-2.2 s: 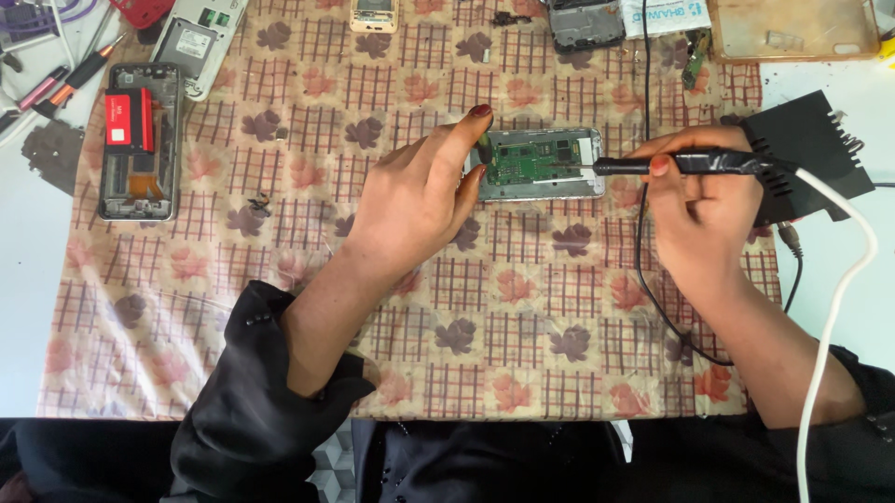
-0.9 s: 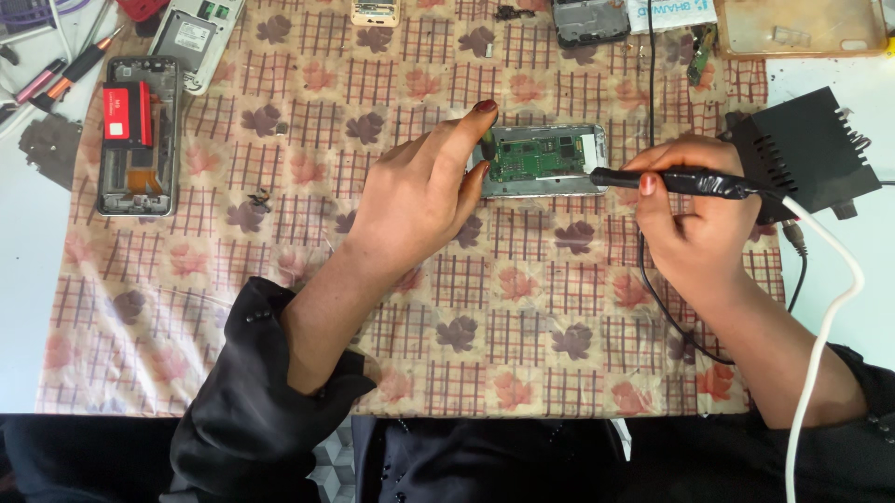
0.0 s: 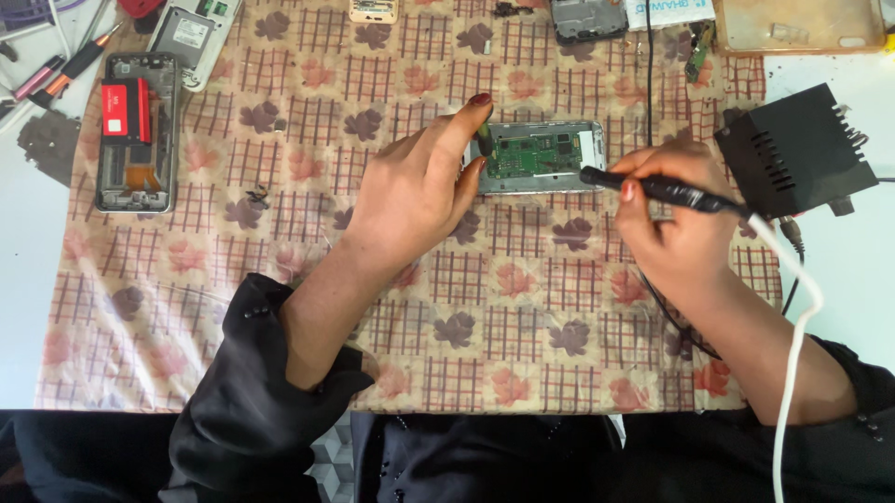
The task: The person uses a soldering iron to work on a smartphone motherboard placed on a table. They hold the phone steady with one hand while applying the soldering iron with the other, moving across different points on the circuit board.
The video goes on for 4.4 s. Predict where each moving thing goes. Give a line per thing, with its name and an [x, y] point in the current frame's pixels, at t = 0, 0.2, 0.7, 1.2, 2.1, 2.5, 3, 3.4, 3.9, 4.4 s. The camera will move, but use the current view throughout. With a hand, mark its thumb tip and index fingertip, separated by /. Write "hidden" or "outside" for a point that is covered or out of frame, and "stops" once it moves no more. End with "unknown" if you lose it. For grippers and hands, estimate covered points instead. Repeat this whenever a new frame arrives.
black soldering iron with white cord: [663, 189] [686, 156] [692, 145] [688, 150] [670, 175] [660, 185] [648, 202] [653, 192] [686, 176] [696, 166]
right hand: [624, 177]/[648, 168] [653, 154]/[667, 151] [667, 139]/[678, 144] [661, 143]/[672, 151] [632, 167]/[653, 156] [625, 179]/[640, 169] [611, 196]/[633, 181] [620, 185]/[640, 172] [655, 166]/[681, 159] [664, 150]/[674, 147]

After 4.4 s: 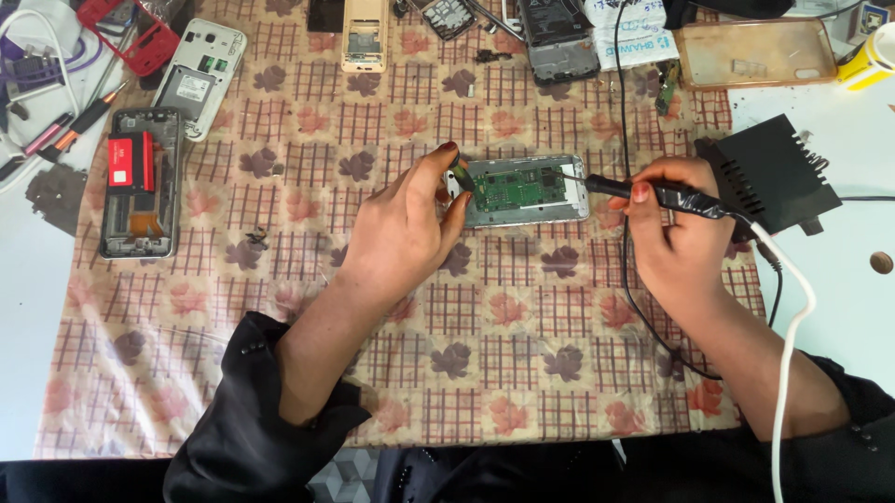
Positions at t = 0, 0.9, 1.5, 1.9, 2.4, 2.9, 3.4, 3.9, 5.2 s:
black soldering iron with white cord: [666, 197] [655, 201] [633, 225] [633, 225] [632, 225] [642, 214] [641, 215] [640, 216] [646, 212]
left hand: [465, 198]/[447, 147] [465, 199]/[453, 145] [465, 198]/[451, 153] [458, 187]/[431, 152] [461, 192]/[434, 156] [463, 197]/[452, 154] [468, 197]/[449, 165] [475, 202]/[452, 176] [477, 201]/[459, 170]
right hand: [636, 183]/[644, 180] [627, 188]/[638, 186] [605, 215]/[621, 203] [604, 214]/[623, 203] [604, 214]/[620, 204] [614, 205]/[629, 199] stops

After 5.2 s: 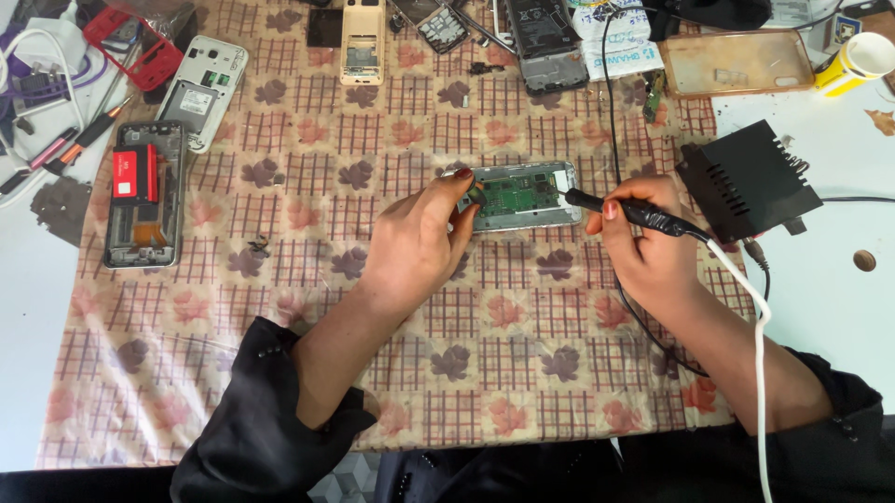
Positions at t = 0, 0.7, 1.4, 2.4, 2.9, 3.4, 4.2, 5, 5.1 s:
black soldering iron with white cord: [636, 212] [632, 214] [624, 222] [600, 247] [599, 246] [601, 246] [629, 214] [621, 216] [619, 217]
left hand: [474, 205]/[458, 175] [471, 204]/[460, 173] [469, 203]/[458, 171] [468, 205]/[457, 166] [468, 205]/[455, 168] [476, 213]/[475, 179] stops
right hand: [606, 207]/[621, 199] [600, 207]/[616, 199] [595, 213]/[611, 205] [573, 234]/[590, 224] [573, 235]/[588, 223] [575, 238]/[590, 225] [597, 207]/[610, 198] [592, 210]/[602, 203] [593, 210]/[601, 204]

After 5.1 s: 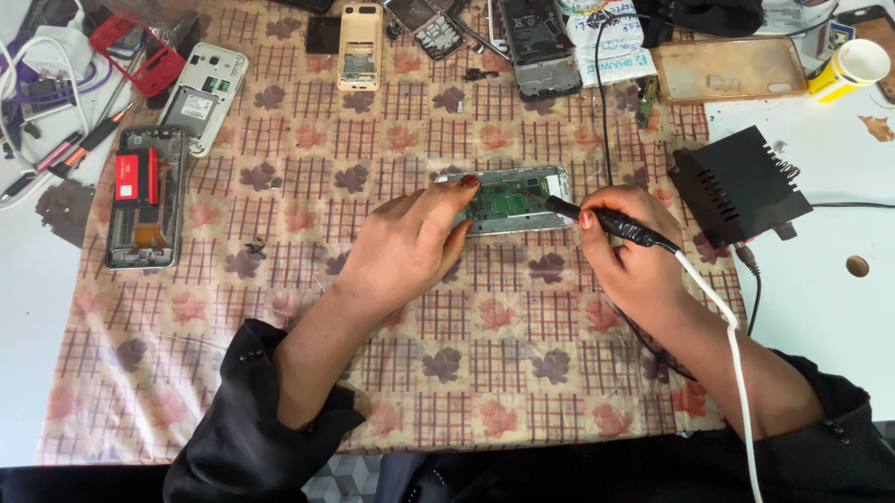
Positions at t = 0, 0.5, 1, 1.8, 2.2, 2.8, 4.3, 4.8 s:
black soldering iron with white cord: [610, 221] [611, 227] [610, 225] [610, 223] [607, 226] [627, 208] [637, 202] [644, 194]
right hand: [584, 214]/[592, 208] [583, 220]/[594, 212] [582, 219]/[594, 210] [583, 215]/[593, 208] [581, 218]/[592, 210] [601, 202]/[607, 197] [611, 194]/[621, 193] [621, 185]/[629, 188]

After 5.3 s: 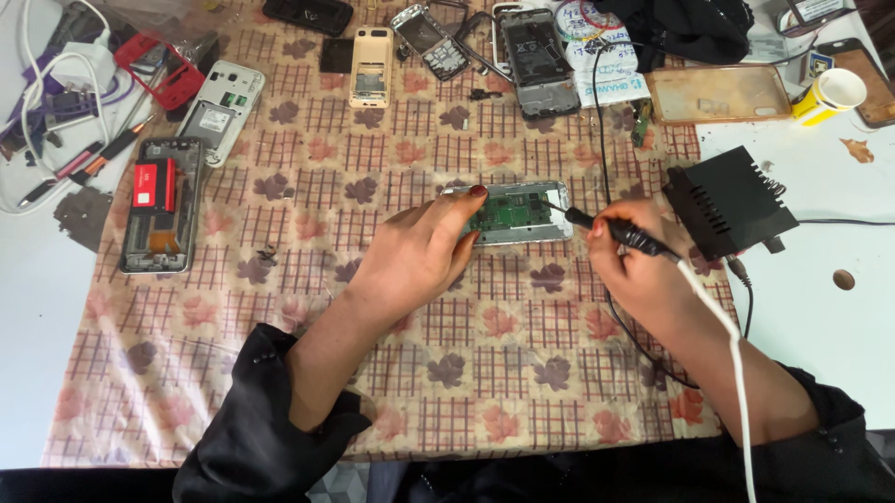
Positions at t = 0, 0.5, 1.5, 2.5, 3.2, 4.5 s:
black soldering iron with white cord: [620, 232] [645, 199] [625, 215] [604, 243] [633, 211] [617, 236]
right hand: [594, 223]/[611, 214] [625, 195]/[629, 195] [603, 213]/[609, 209] [579, 237]/[594, 226] [614, 205]/[618, 205] [594, 231]/[606, 223]

